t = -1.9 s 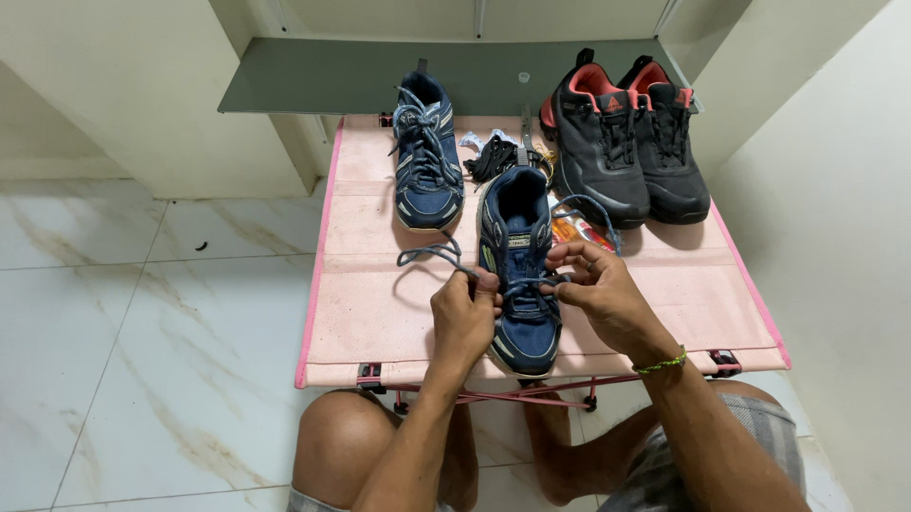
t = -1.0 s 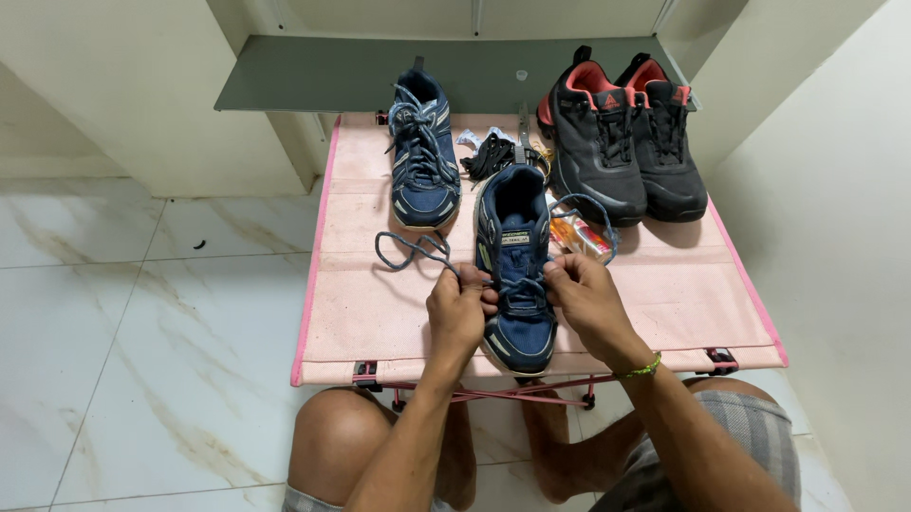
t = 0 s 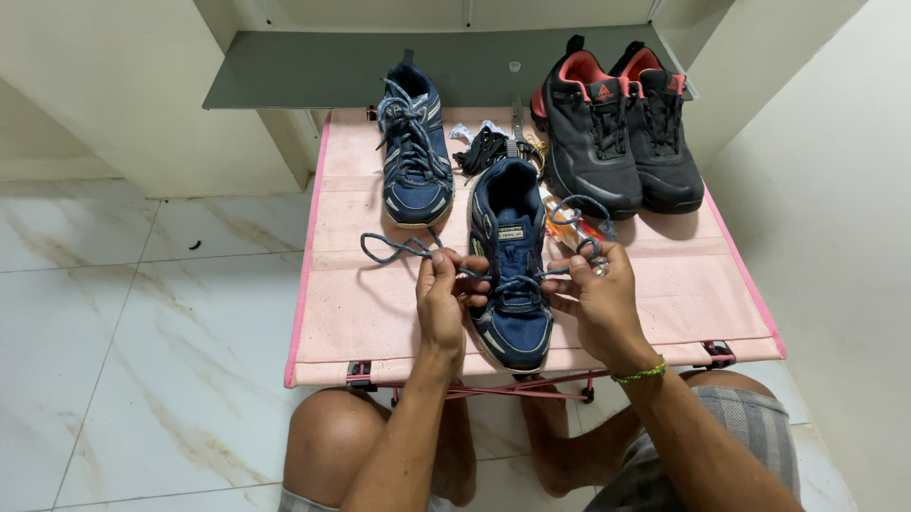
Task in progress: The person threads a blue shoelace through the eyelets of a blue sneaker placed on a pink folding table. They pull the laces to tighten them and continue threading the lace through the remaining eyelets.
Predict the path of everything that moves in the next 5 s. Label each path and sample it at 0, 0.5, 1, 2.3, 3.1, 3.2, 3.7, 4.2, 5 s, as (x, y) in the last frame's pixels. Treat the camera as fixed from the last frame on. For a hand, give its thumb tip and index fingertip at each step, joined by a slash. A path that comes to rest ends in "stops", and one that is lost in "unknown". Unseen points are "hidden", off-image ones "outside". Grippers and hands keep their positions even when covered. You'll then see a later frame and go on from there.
blue sneaker: (510, 262) (510, 262) (510, 262) (510, 262) (510, 262) (510, 262) (511, 253) (521, 248) (518, 242)
blue shoelace: (515, 282) (516, 285) (514, 271) (509, 252) (516, 261) (518, 261) (520, 267) (539, 268) (542, 267)
left hand: (436, 253)/(459, 262) (473, 253)/(493, 255) (503, 273)/(507, 291) (445, 248)/(454, 247) (495, 259)/(492, 257) (506, 257)/(504, 242) (515, 259)/(509, 255) (525, 262)/(529, 253) (528, 266)/(540, 255)
right hand: (575, 256)/(582, 249) (546, 277)/(545, 261) (520, 267)/(519, 258) (544, 253)/(545, 245) (545, 263)/(543, 252) (536, 263)/(537, 251) (529, 247)/(543, 252) (547, 254)/(545, 255) (541, 254)/(538, 258)

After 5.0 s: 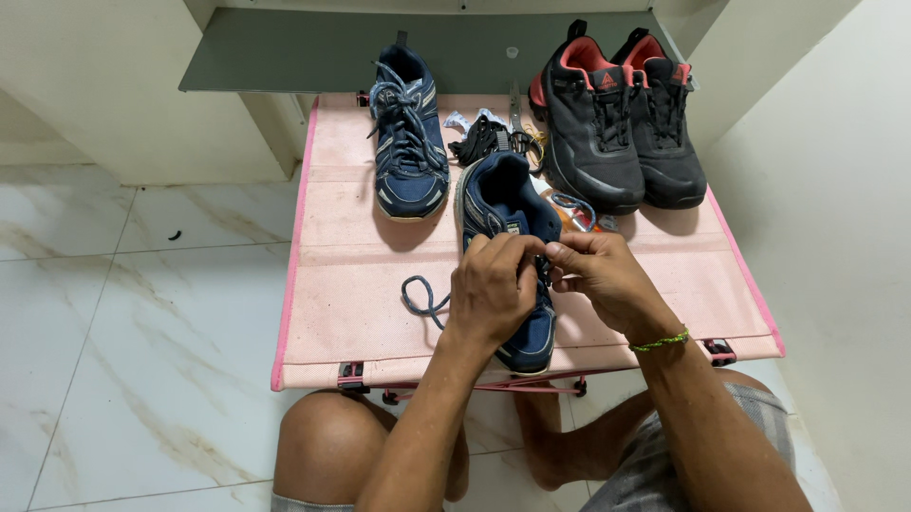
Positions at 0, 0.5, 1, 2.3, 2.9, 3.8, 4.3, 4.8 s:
blue sneaker: (518, 235) (516, 231) (513, 232) (511, 232) (508, 233) (506, 232) (503, 232) (499, 234)
right hand: (541, 248)/(537, 251) (539, 247)/(533, 246) (542, 263)/(543, 248) (542, 257)/(539, 258) (542, 256)/(539, 263) (548, 255)/(549, 255) (533, 259)/(538, 261) (560, 262)/(557, 273)

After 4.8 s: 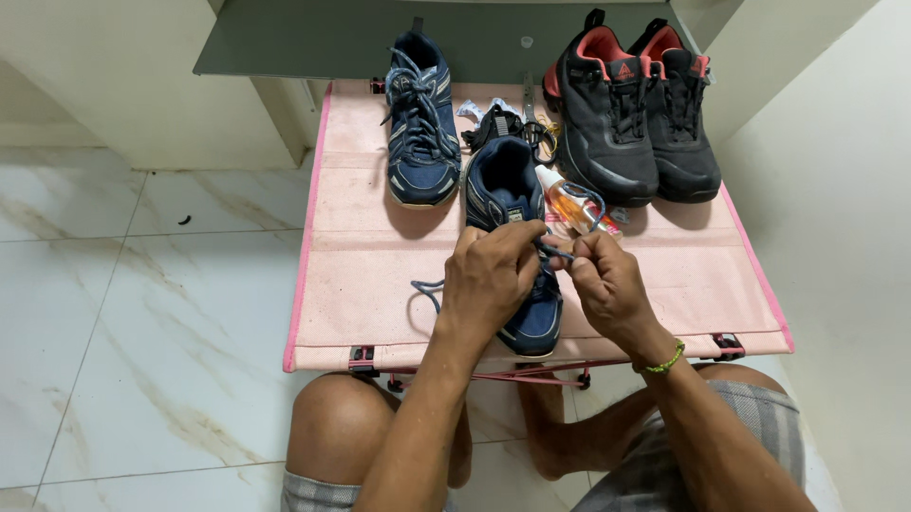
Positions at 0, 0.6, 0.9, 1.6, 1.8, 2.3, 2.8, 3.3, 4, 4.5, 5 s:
blue sneaker: (512, 225) (517, 246) stops
blue shoelace: (549, 250) (529, 256) (525, 256) (524, 250) (521, 255) (523, 255) (524, 255) (526, 256) (534, 257) stops
left hand: (530, 247)/(545, 227) (495, 224)/(501, 212) (513, 279)/(495, 265) (492, 266)/(466, 257) (488, 237)/(475, 246) (509, 247)/(497, 244) (505, 255)/(496, 248) (513, 285)/(498, 247) (519, 275)/(512, 254) (521, 274)/(522, 239) (494, 261)/(521, 231)
right hand: (572, 254)/(568, 265) (544, 248)/(555, 228) (577, 227)/(567, 233) (580, 224)/(576, 225) (547, 241)/(557, 230) (567, 227)/(562, 232) (584, 222)/(579, 228) (551, 240)/(549, 240) (579, 230)/(571, 231) (571, 231)/(565, 236) (559, 280)/(553, 275)

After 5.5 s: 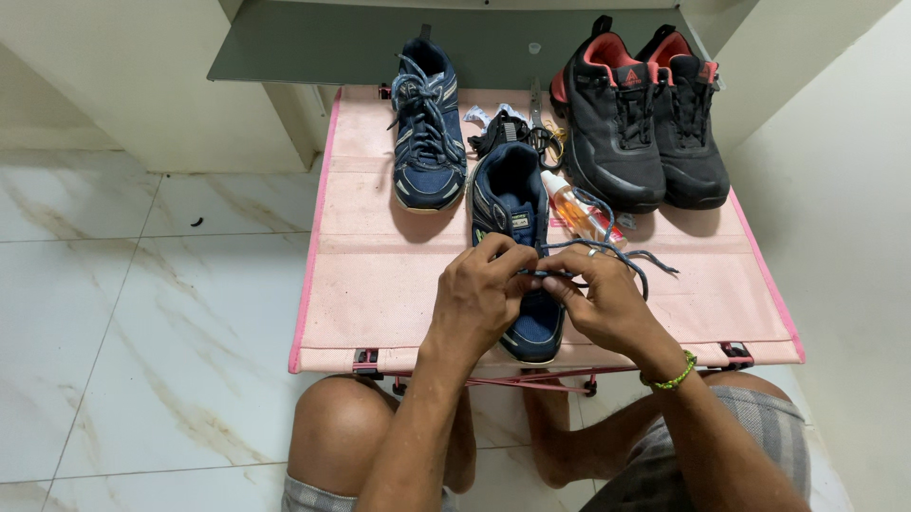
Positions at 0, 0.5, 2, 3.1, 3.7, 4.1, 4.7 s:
left hand: (539, 276)/(543, 262) (513, 262)/(516, 253) (503, 249)/(497, 249) (514, 258)/(505, 257) (504, 267)/(499, 266) (499, 247)/(494, 247) (510, 249)/(500, 257)
right hand: (544, 279)/(531, 267) (544, 267)/(541, 256) (551, 263)/(544, 257) (547, 264)/(540, 259) (572, 233)/(595, 213) (555, 252)/(566, 221) (536, 246)/(529, 241)

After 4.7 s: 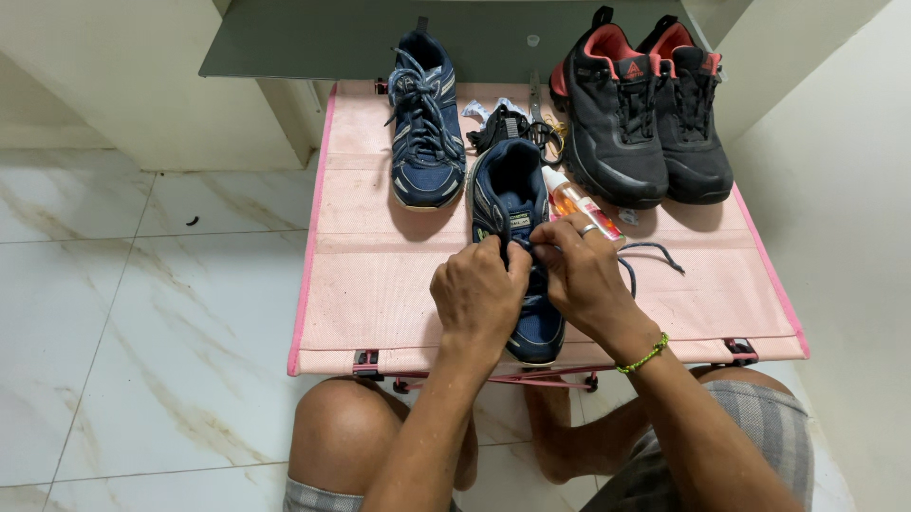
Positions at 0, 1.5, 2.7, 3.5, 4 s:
blue shoelace: (531, 262) (505, 270) (515, 270) stops
left hand: (513, 246)/(502, 254) (492, 253)/(496, 247) (518, 264)/(520, 214) (506, 262)/(505, 240) (508, 265)/(506, 238)
right hand: (539, 243)/(532, 238) (511, 250)/(513, 251) (522, 252)/(514, 244) (522, 250)/(521, 247) (519, 248)/(521, 250)

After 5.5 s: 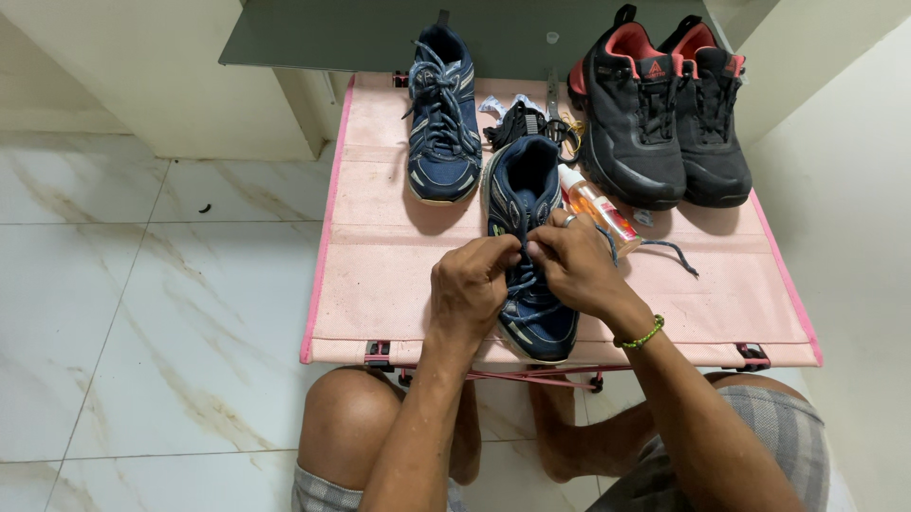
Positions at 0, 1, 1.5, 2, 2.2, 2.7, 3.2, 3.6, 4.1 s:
blue shoelace: (524, 262) (517, 254) (514, 255) (510, 248) (509, 249) (516, 247) (512, 245) stops
left hand: (516, 250)/(522, 250) (489, 221)/(489, 237) (498, 235)/(491, 239) (466, 214)/(465, 223) (461, 215)/(464, 224) (525, 239)/(499, 242) (484, 219)/(478, 235) (467, 224)/(471, 242) (460, 216)/(464, 231)

